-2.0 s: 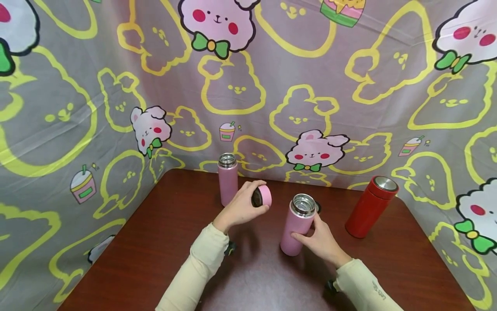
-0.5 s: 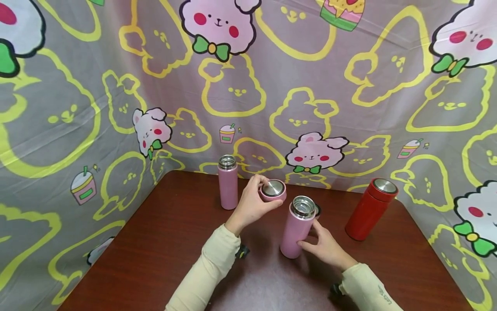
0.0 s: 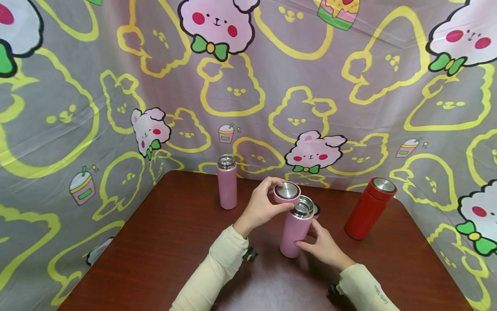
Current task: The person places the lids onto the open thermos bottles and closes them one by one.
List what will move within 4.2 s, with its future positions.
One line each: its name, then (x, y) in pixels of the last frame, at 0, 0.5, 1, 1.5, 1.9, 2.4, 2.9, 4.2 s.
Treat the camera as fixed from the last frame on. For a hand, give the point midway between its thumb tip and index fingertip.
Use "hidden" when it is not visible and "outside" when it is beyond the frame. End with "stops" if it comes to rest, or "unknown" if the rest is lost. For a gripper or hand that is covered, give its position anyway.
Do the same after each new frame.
pink thermos lid with steel top: (287, 194) (298, 197) (303, 198) stops
left hand: (289, 196) (300, 200) (304, 202) (305, 205) (304, 206) (303, 204) (301, 202) (302, 198)

